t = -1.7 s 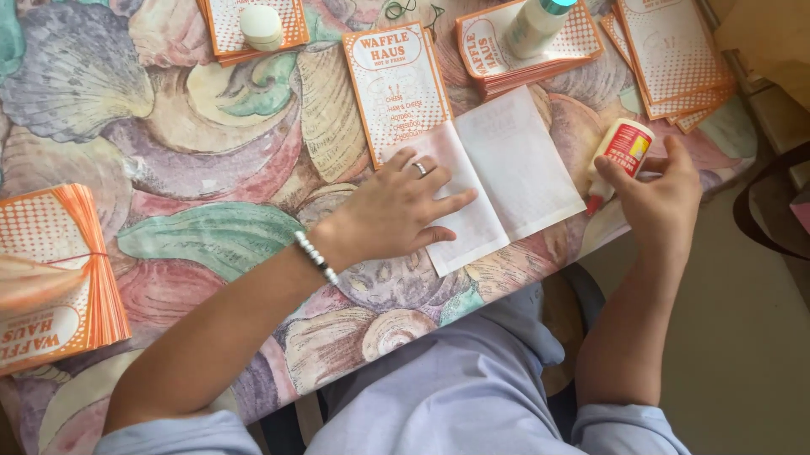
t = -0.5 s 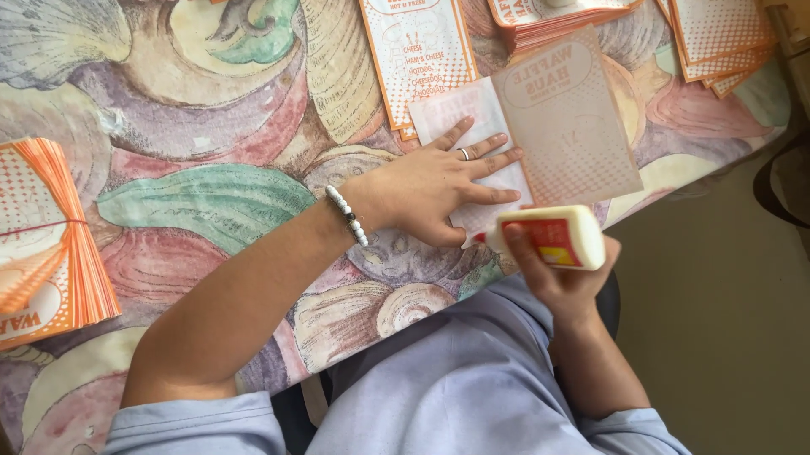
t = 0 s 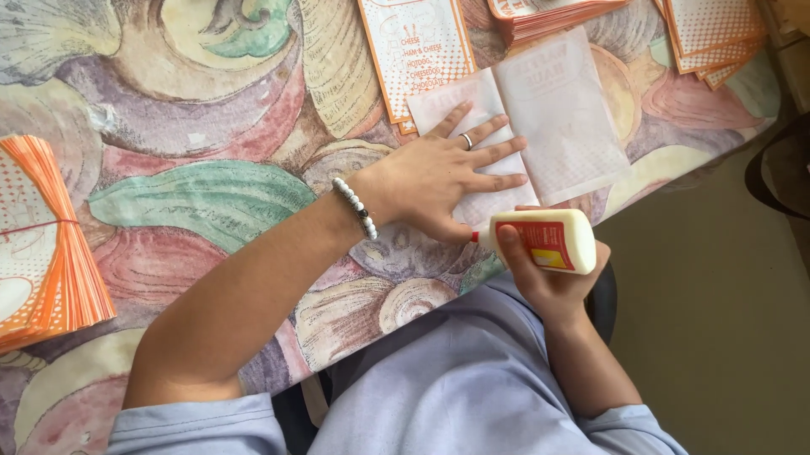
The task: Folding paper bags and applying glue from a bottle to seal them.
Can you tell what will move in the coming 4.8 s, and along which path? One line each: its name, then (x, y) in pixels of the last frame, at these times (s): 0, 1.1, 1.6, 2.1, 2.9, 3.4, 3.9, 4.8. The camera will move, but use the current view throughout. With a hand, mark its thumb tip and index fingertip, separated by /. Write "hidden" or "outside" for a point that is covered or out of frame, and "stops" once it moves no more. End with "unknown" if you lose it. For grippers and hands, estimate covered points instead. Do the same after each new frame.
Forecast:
white glue bottle with red nozzle: (542, 240) (570, 235) (600, 227) (627, 215) (742, 209) (655, 193) (571, 232) (598, 219)
orange and white Waffle Haus paper bag: (519, 136) (518, 130) (519, 127) (517, 127) (518, 116) (513, 122) (503, 121) (502, 120)
left hand: (492, 240)/(528, 180) (476, 234)/(526, 178) (473, 234)/(526, 178) (468, 234)/(527, 178) (533, 201)/(547, 142) (492, 219)/(515, 190) stops
right hand: (512, 223)/(529, 222) (544, 214)/(565, 218) (574, 208)/(592, 214) (603, 196)/(615, 197) (729, 201)/(730, 190) (629, 189)/(631, 173) (536, 222)/(549, 213) (574, 201)/(622, 184)

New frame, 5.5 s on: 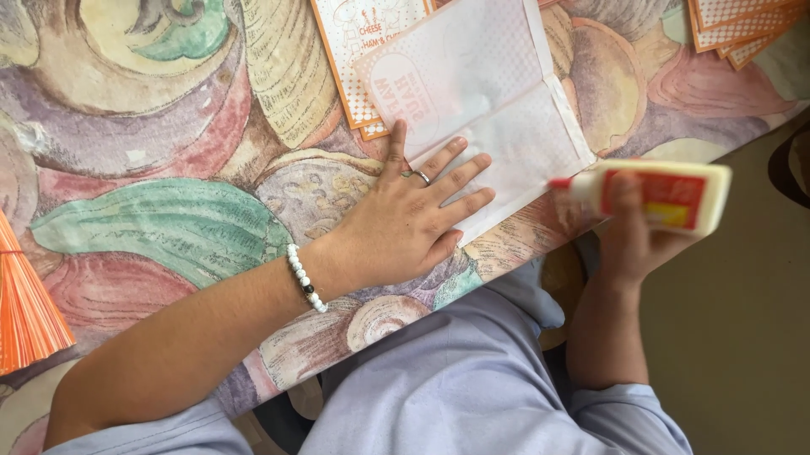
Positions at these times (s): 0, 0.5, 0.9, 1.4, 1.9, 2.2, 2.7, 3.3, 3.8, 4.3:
white glue bottle with red nozzle: (656, 197) (695, 182) (692, 179) (707, 113) (713, 104) stops
orange and white Waffle Haus paper bag: (476, 116) (477, 117) (480, 119) (480, 120) (485, 122) (491, 137) (482, 240) (529, 175) (537, 208) (513, 215)
left hand: (464, 235)/(492, 194) (464, 232)/(492, 195) (462, 234)/(492, 196) (461, 231)/(488, 198) (443, 215)/(470, 211) (458, 225)/(476, 210) (444, 145)/(459, 156) (463, 186)/(470, 169) (477, 215)/(479, 180) (461, 219)/(461, 194)
right hand: (626, 174)/(649, 177) (664, 157)/(677, 159) (665, 153)/(674, 168) (668, 108)/(681, 97) (548, 106)/(627, 8) (520, 122)/(547, 53) (518, 203)/(523, 206) (564, 151)/(627, 35) (567, 206)/(726, 88) (551, 199)/(633, 137)

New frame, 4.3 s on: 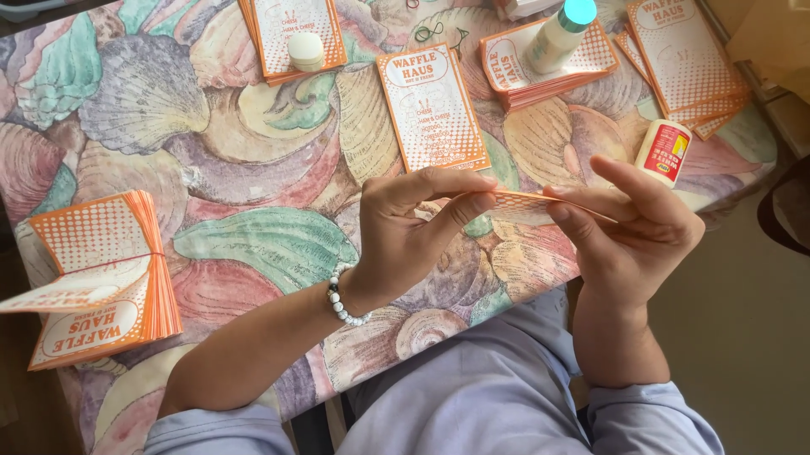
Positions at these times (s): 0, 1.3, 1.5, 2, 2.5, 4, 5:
orange and white Waffle Haus paper bag: (525, 206) (535, 183) (532, 188) (531, 192) (525, 197) (501, 193) (485, 195)
left hand: (492, 200)/(492, 183) (457, 163)/(455, 152) (465, 170)/(462, 150) (460, 163)/(462, 158) (459, 161)/(461, 153) (452, 153)/(457, 153) (405, 156)/(426, 162)
right hand: (552, 204)/(599, 160) (599, 201)/(663, 130) (598, 198)/(668, 128) (609, 179)/(677, 127) (606, 174)/(650, 137) (652, 175)/(650, 174) (499, 215)/(487, 186)

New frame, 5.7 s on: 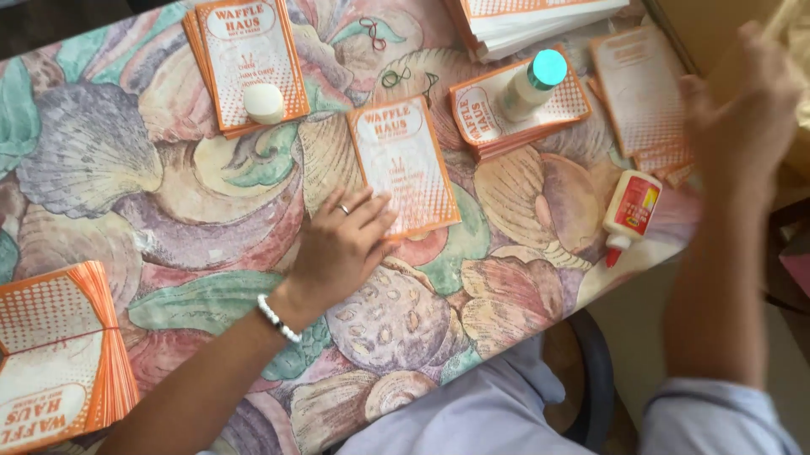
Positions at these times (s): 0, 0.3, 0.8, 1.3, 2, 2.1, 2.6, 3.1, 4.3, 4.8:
white glue bottle with red nozzle: (632, 209) (632, 209) (632, 209) (632, 209) (635, 205) (631, 207) (628, 296) (510, 329) (545, 316) (567, 312)
orange and white Waffle Haus paper bag: (404, 168) (420, 178) (460, 175) (456, 220) (480, 231) (480, 233) (482, 245) (479, 246) stops
left hand: (395, 244)/(398, 214) (419, 259)/(417, 235) (414, 259)/(423, 230) (426, 252)/(436, 227) (428, 296)/(437, 268) (433, 300)/(438, 267) (441, 313)/(466, 276) (445, 317)/(470, 277) stops
right hand: (686, 93)/(730, 47) (447, 224)/(469, 181) (511, 203)/(508, 192) (424, 321)/(432, 254) (619, 209)/(667, 198) (610, 210)/(629, 202) (603, 286)/(638, 274) (477, 322)/(489, 307) (514, 300)/(548, 316) (538, 292)/(575, 301)

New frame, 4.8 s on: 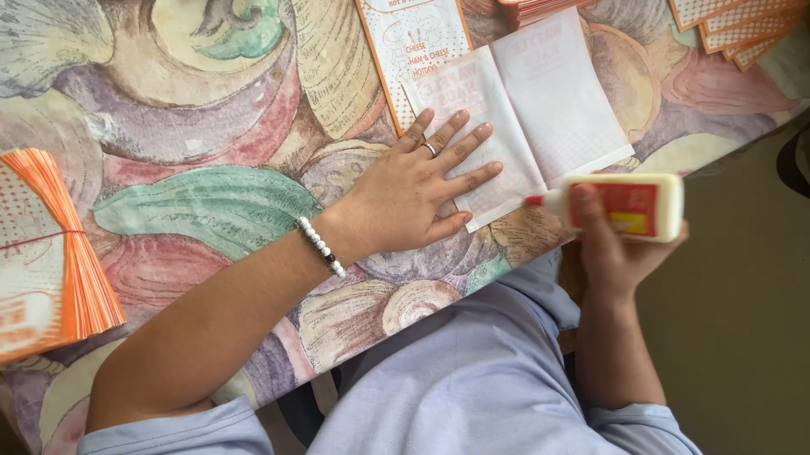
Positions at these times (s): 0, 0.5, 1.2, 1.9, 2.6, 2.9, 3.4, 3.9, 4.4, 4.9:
white glue bottle with red nozzle: (616, 207) (639, 197) (702, 202) (721, 192) (615, 239) (554, 255) (551, 254) (569, 253) (594, 250) (610, 250)
orange and white Waffle Haus paper bag: (519, 116) (517, 116) (514, 134) (488, 145) (481, 140) stops
left hand: (474, 220)/(503, 167) (472, 219)/(503, 167) (471, 207)/(499, 185) (541, 199)/(550, 143) (491, 216)/(500, 160) (469, 232)/(495, 186) (445, 241)/(486, 193) stops
right hand: (583, 185)/(625, 196) (606, 174)/(623, 185) (679, 180)/(678, 177) (708, 170)/(708, 169) (581, 223)/(593, 217) (518, 240)/(535, 235) (512, 236)/(529, 232) (529, 233)/(545, 236) (557, 224)/(572, 227) (571, 223)/(583, 229)

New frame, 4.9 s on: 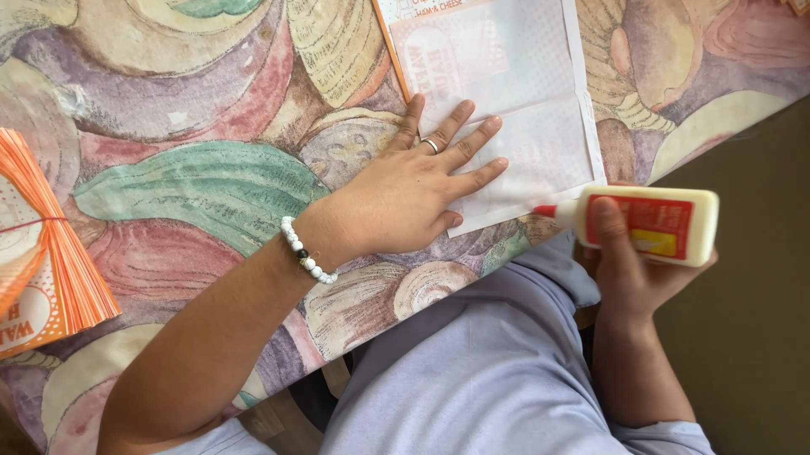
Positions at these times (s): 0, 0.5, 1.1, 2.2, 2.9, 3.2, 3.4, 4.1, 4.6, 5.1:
white glue bottle with red nozzle: (643, 224) (670, 218) (701, 209) (741, 185) (679, 58) stops
orange and white Waffle Haus paper bag: (497, 107) (500, 105) (497, 108) (503, 105) (476, 121) (476, 125) (476, 134) (504, 200) (529, 203) (549, 160)
left hand: (457, 217)/(505, 163) (459, 217)/(507, 162) (458, 217)/(506, 162) (459, 216)/(510, 160) (456, 208)/(476, 197) (461, 213)/(476, 202) (461, 213)/(473, 205) (309, 19)/(347, 58) (492, 161)/(507, 152) (473, 163)/(478, 134)
right hand: (600, 195)/(612, 201) (631, 186)/(640, 200) (663, 178)/(671, 191) (710, 164)/(717, 157) (549, 84)/outside (506, 114)/outside (492, 130)/outside (575, 192)/(539, 196) (623, 163)/(603, 111) (601, 107)/outside

